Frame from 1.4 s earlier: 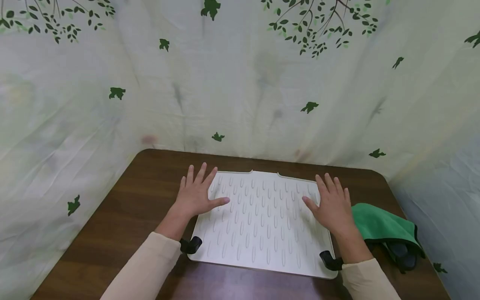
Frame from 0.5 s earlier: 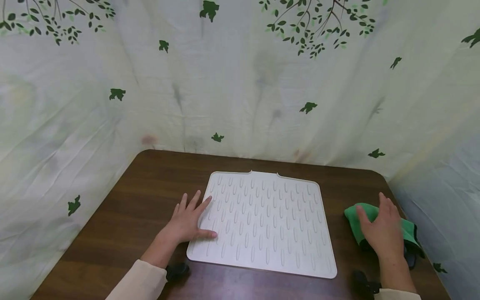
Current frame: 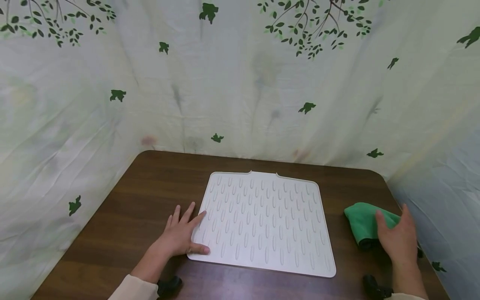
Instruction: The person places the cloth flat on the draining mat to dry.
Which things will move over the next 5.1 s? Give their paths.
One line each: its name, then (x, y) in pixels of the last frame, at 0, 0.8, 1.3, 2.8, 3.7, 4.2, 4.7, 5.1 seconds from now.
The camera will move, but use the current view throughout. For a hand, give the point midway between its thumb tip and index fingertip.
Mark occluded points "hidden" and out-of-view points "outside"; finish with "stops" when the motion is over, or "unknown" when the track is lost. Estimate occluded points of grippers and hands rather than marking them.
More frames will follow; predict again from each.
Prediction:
green cloth with black trim: (375, 227) (377, 225) (373, 227) (377, 220) (360, 213) (348, 211) (336, 207) (327, 206)
right hand: (387, 207) (365, 220) (361, 221) (381, 213) (363, 207) (352, 204) (340, 200) (330, 198)

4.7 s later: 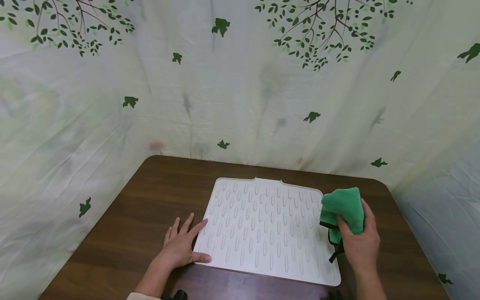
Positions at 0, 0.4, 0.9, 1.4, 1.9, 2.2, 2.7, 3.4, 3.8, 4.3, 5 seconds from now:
green cloth with black trim: (342, 211) (333, 209) (325, 207) (317, 206) (310, 206) (307, 206) (300, 206) (289, 205) (283, 206) (276, 209) (268, 212)
right hand: (345, 207) (335, 205) (327, 204) (318, 204) (311, 205) (308, 204) (300, 206) (289, 206) (283, 206) (277, 210) (270, 212)

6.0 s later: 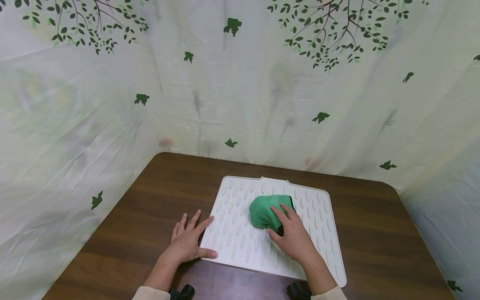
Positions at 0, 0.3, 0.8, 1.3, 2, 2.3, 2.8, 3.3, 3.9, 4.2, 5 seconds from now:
green cloth with black trim: (271, 212) (271, 212) (276, 215) (276, 215) (275, 214) (275, 213) (275, 217) (274, 217) (275, 222) stops
right hand: (262, 218) (263, 217) (295, 205) (296, 220) (284, 214) (283, 214) (288, 212) (289, 207) (289, 218) (281, 229) (290, 218)

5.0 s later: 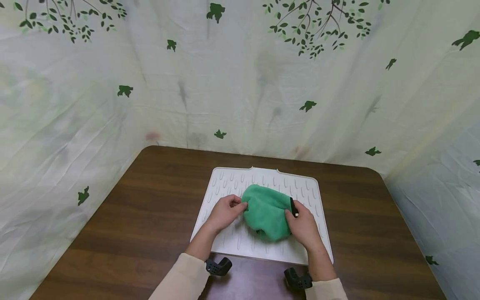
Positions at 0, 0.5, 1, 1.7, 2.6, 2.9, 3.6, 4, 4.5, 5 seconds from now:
left hand: (238, 205) (231, 202) (229, 207) (236, 216) (219, 196) (222, 196) (244, 214) (238, 208) (231, 205) (222, 234)
right hand: (279, 207) (284, 200) (291, 202) (292, 216) (298, 208) (303, 208) (294, 213) (294, 219) (298, 210) (293, 233)

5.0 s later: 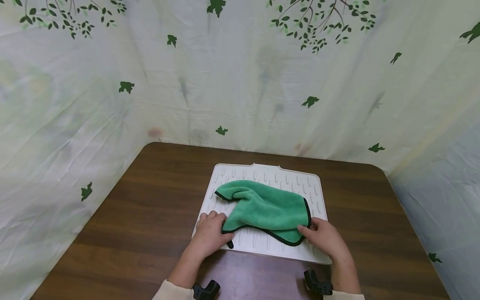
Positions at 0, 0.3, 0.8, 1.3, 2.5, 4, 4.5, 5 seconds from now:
left hand: (223, 230) (220, 227) (209, 229) (218, 228) (215, 209) (216, 180) (216, 178) (224, 170)
right hand: (294, 229) (291, 229) (300, 228) (302, 216) (300, 197) (298, 185) (301, 184) (294, 182)

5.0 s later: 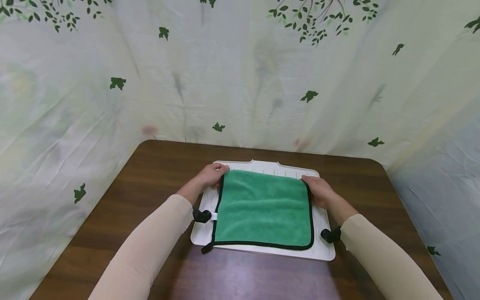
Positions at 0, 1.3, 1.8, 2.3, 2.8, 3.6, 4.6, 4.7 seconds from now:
left hand: (221, 168) (220, 169) (221, 164) (223, 164) (225, 162) (216, 183) (207, 220) (207, 221)
right hand: (293, 179) (295, 170) (294, 174) (294, 167) (295, 165) (301, 189) (302, 235) (302, 236)

